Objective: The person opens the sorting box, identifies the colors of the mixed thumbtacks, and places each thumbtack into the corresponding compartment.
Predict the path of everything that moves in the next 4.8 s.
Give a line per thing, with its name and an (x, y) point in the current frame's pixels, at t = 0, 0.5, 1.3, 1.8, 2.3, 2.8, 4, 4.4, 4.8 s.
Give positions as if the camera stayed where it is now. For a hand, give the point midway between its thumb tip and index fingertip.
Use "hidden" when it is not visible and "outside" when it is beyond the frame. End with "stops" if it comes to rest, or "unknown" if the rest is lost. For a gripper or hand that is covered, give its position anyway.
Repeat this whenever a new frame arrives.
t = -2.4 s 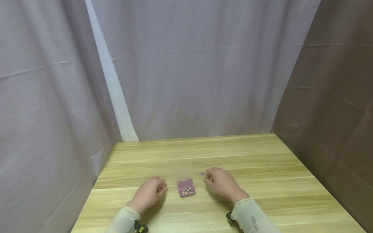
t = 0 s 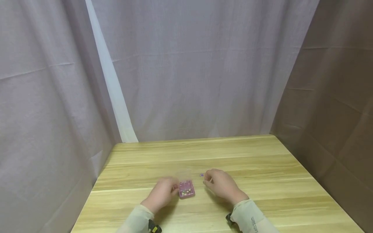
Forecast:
green thumbtack: (177, 189) (183, 192) stops
purple thumbtack: (202, 175) (202, 175) (202, 175) (202, 175) (203, 174) (202, 174) (194, 180) (189, 183) (188, 186)
left hand: (185, 189) (191, 190) (184, 188) (176, 187) stops
right hand: (211, 181) (211, 182) (212, 180) (210, 177) (208, 173) (207, 174) (201, 179) (196, 182) (195, 181)

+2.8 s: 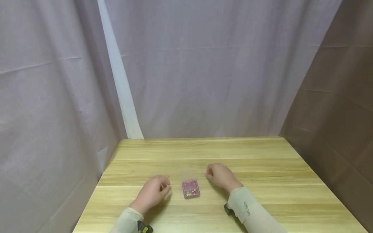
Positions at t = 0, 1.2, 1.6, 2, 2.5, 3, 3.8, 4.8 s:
purple thumbtack: (207, 175) (199, 180) (194, 183) stops
purple thumbtack: (206, 175) (206, 175) (206, 175) (206, 175) (206, 175) (206, 175) (206, 175) (198, 181)
right hand: (213, 175) (206, 180) (201, 183) (200, 182) (211, 175) (214, 174) (212, 175) (204, 180)

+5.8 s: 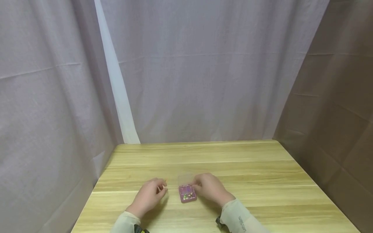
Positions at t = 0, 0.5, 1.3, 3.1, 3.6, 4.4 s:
orange thumbtack: (165, 181) (164, 181) (165, 181) (179, 187) (183, 190) (183, 190)
left hand: (174, 187) (172, 181) (172, 182) (184, 187) (172, 181) (173, 181)

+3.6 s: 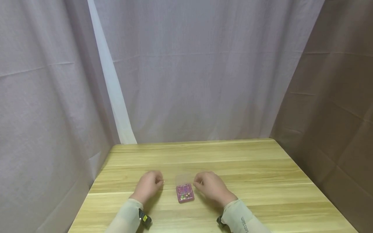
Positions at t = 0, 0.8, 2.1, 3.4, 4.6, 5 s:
orange thumbtack: (163, 180) (164, 180) hidden (182, 191) stops
right hand: (200, 183) (201, 184) (201, 183) (202, 189) (201, 198) (200, 198)

